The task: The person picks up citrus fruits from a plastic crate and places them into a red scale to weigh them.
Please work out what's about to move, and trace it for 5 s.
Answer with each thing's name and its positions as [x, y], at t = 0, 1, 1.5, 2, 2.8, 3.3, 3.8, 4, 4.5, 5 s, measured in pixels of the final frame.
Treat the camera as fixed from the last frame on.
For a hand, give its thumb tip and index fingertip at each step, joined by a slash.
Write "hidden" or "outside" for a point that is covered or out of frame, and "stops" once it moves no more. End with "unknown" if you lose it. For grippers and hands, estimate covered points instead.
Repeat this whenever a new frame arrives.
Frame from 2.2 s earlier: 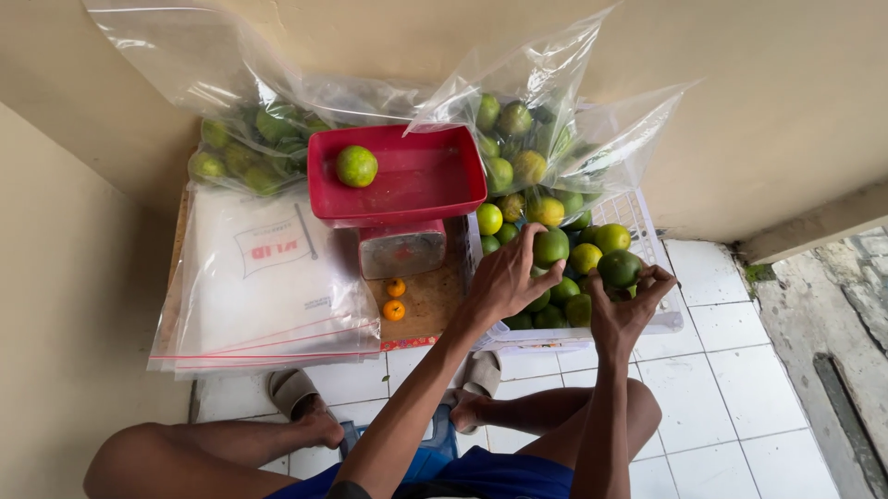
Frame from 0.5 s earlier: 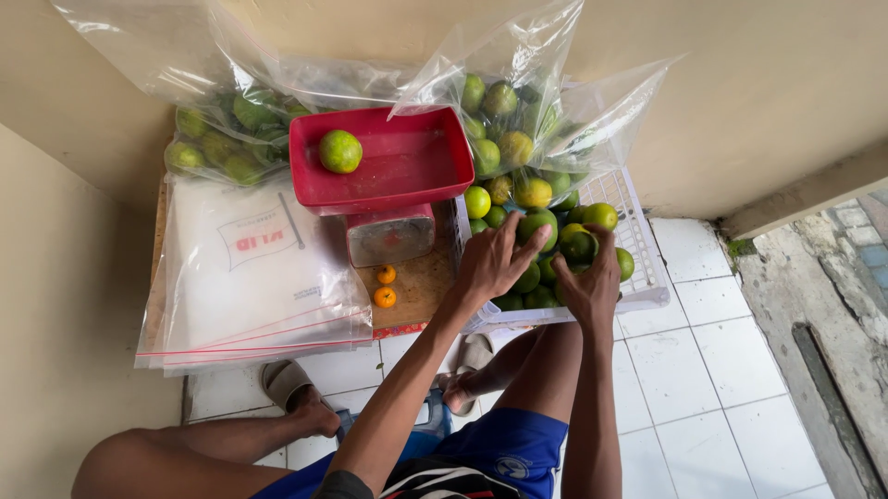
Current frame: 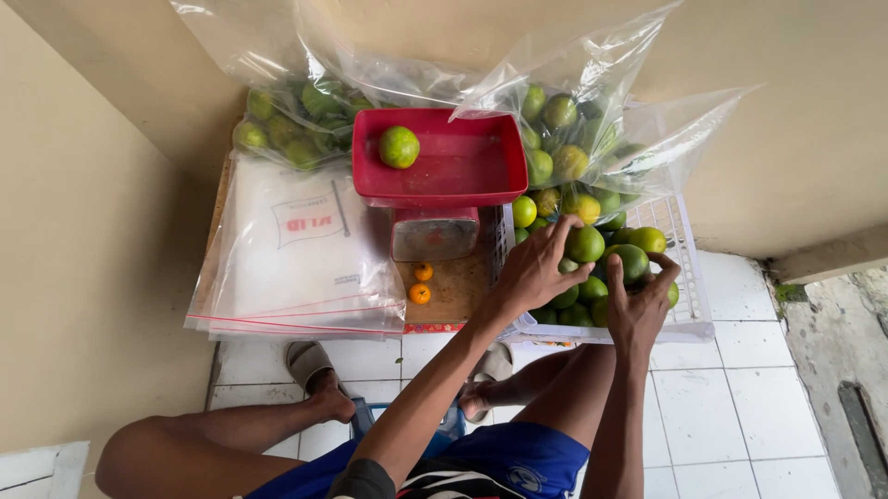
left hand: [592, 267]/[582, 227] [590, 247]/[574, 240] [589, 267]/[579, 223] [589, 274]/[586, 236] [598, 253]/[573, 237] [585, 264]/[587, 225] [599, 252]/[570, 239] [601, 256]/[572, 235] [581, 260]/[580, 219] [597, 263]/[581, 230]
right hand: [612, 257]/[649, 256] [667, 270]/[640, 279] [630, 255]/[650, 255] [606, 280]/[650, 266] [649, 261]/[635, 274] [603, 278]/[647, 263] [639, 259]/[639, 266] [647, 263]/[639, 272] [612, 274]/[654, 247] [634, 258]/[647, 256]

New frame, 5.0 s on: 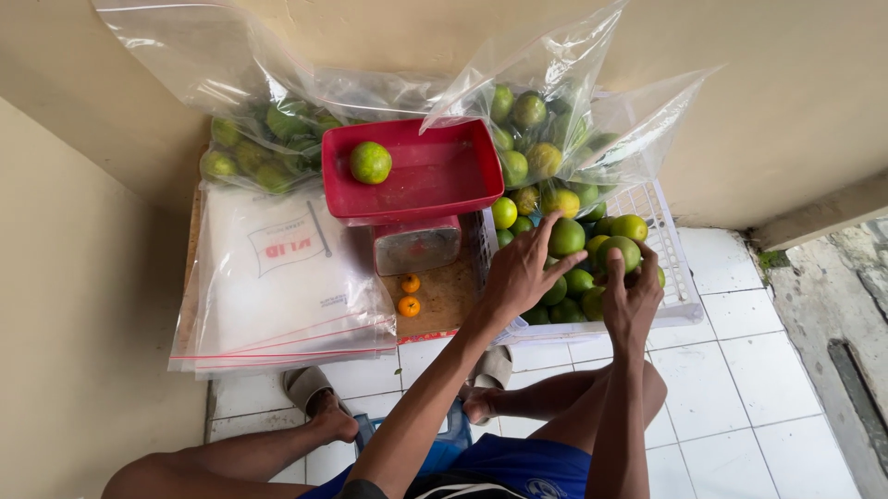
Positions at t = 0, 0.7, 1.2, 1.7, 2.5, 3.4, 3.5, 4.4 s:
dark green citrus fruit: [617, 255] [617, 259] [609, 254] [614, 261] [622, 253] [607, 253] [608, 254] [592, 257]
left hand: [578, 257]/[560, 226] [564, 260]/[558, 215] [556, 263]/[565, 224] [584, 252]/[557, 241] [557, 260]/[561, 221] [558, 263]/[560, 220] [558, 262]/[561, 220] [551, 267]/[561, 228]
right hand: [614, 248]/[628, 244] [614, 251]/[629, 247] [590, 265]/[632, 240] [629, 251]/[622, 248] [602, 266]/[645, 241] [596, 279]/[617, 241] [595, 280]/[618, 242] [570, 257]/[612, 249]

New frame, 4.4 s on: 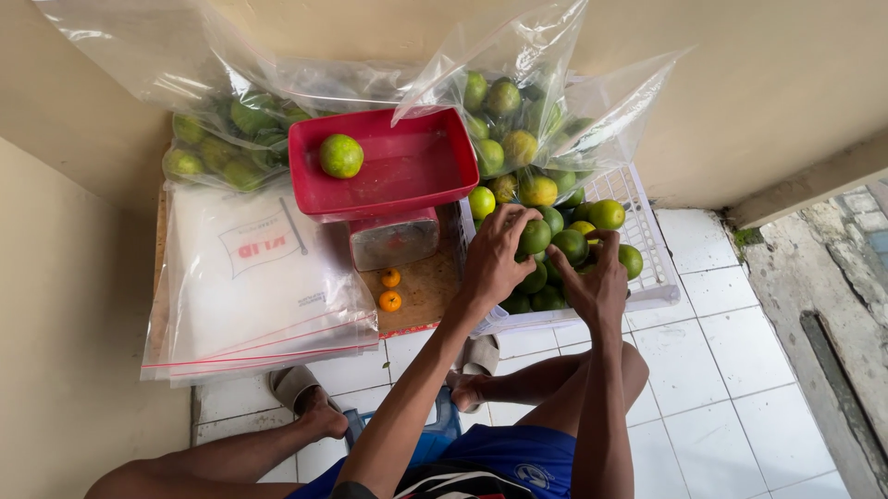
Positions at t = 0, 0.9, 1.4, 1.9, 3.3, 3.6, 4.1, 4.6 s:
dark green citrus fruit: [570, 247] [584, 245] [579, 243] [584, 242] [387, 141] [391, 140] [395, 147] [395, 147]
green citrus fruit: [533, 236] [538, 233] [533, 241] [535, 238] [200, 174] [203, 173] [238, 170] [512, 202]
left hand: [530, 258]/[539, 219] [547, 251]/[535, 214] [535, 261]/[533, 226] [543, 256]/[535, 223] [234, 188]/[177, 125] [235, 187]/[178, 127] [277, 182]/[220, 117] [528, 233]/[526, 161]
right hand: [549, 247]/[590, 238] [569, 270]/[593, 228] [561, 260]/[592, 227] [565, 255]/[599, 227] [393, 165]/[381, 123] [402, 164]/[384, 123] [407, 164]/[393, 123] [528, 197]/[524, 149]

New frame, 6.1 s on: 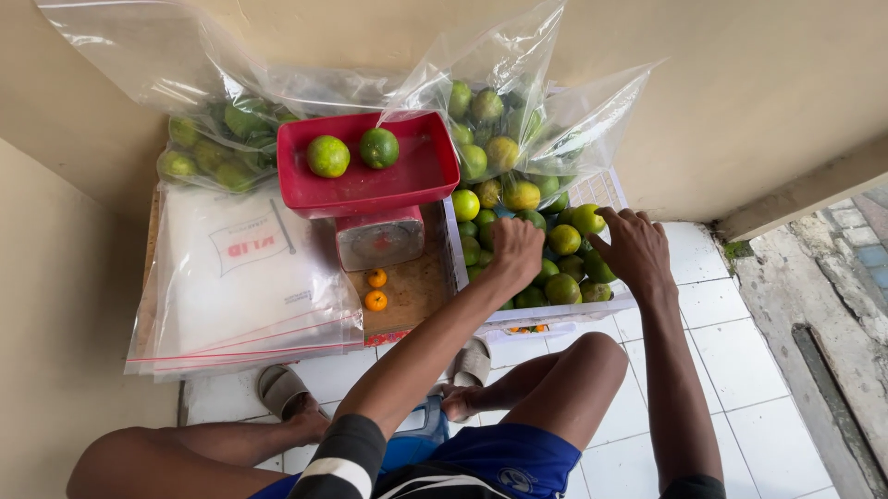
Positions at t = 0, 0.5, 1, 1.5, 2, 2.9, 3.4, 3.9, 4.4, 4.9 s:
yellow-green citrus fruit: [588, 219] [579, 217] [581, 224] [588, 243] [593, 244] [594, 248] [595, 246] [593, 244] stops
left hand: [531, 259]/[519, 258] [522, 254]/[528, 266] [527, 262]/[520, 267] [532, 263]/[522, 265] [531, 264]/[525, 272] [526, 267]/[520, 266] [524, 258]/[524, 247] [522, 251]/[527, 235] [543, 255]/[529, 223] [547, 231]/[525, 223]
right hand: [590, 237]/[597, 217] [590, 239]/[584, 207] [584, 244]/[579, 208] [574, 260]/[593, 223] [573, 256]/[598, 224] [572, 257]/[599, 226] [572, 255]/[600, 226] [571, 254]/[600, 225] [571, 253]/[600, 224] [578, 243]/[608, 215]

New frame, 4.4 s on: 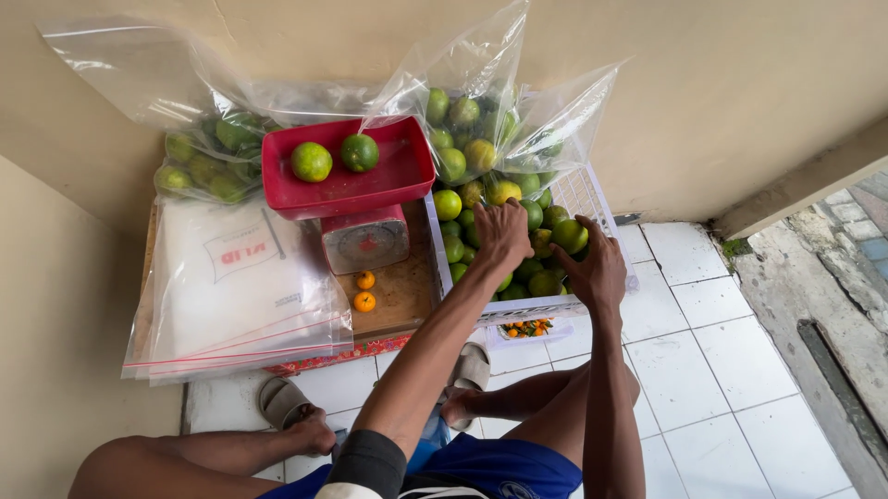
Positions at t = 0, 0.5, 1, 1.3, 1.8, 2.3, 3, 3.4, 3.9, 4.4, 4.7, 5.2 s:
yellow-green citrus fruit: [569, 236] [572, 232] [553, 234] [553, 228] [553, 224] [549, 232] [543, 231] [554, 236] [559, 239] [543, 230] [539, 224] [571, 229]
dull green citrus fruit: [527, 215] [514, 229] [502, 214] [494, 197] [491, 216] [487, 211] [495, 226] [494, 217] [494, 216] [493, 216] [493, 212] [491, 199]
left hand: [527, 254]/[512, 224] [522, 226]/[503, 220] [494, 198]/[514, 229] [500, 202]/[493, 185] [513, 232]/[503, 186] [508, 216]/[496, 195] [514, 243]/[502, 203] [509, 216]/[506, 208] [515, 232]/[492, 207] [512, 227]/[490, 211] [509, 217]/[489, 207] [506, 209]/[490, 181]
right hand: [549, 247]/[577, 219] [554, 237]/[582, 209] [582, 216]/[542, 244] [544, 223]/[571, 217] [535, 239]/[571, 205] [545, 226]/[565, 212] [522, 233]/[565, 220] [552, 226]/[565, 225] [574, 226]/[571, 245] [527, 232]/[562, 223] [516, 239]/[552, 213] [551, 236]/[588, 209]

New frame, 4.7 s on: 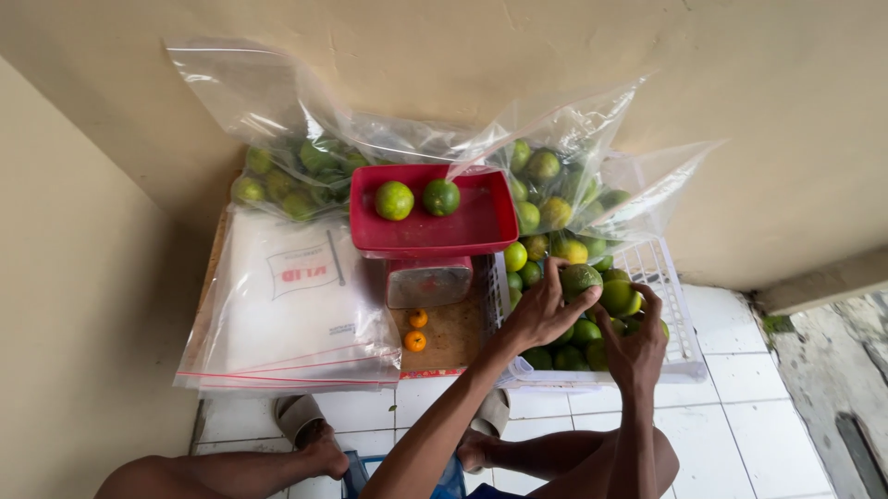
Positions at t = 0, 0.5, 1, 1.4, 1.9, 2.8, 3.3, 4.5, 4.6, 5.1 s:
yellow-green citrus fruit: [619, 297] [653, 308] [638, 307] [637, 307] [626, 315] [634, 312] [646, 300] [643, 315] [640, 312] [641, 305]
left hand: [600, 293]/[570, 272] [595, 282]/[576, 247] [595, 289]/[578, 244] [593, 290]/[588, 249] [591, 298]/[574, 249] [591, 298]/[572, 248] [595, 286]/[576, 266] [597, 283]/[574, 277] [593, 281]/[573, 283] [597, 303]/[586, 251]
right hand: [592, 308]/[633, 288] [629, 310]/[675, 291] [625, 299]/[655, 297] [624, 299]/[655, 295] [626, 302]/[640, 306] [647, 301]/[638, 310] [646, 297]/[664, 282] [678, 309]/[655, 298] [677, 311]/[651, 299] [616, 307]/[661, 290]

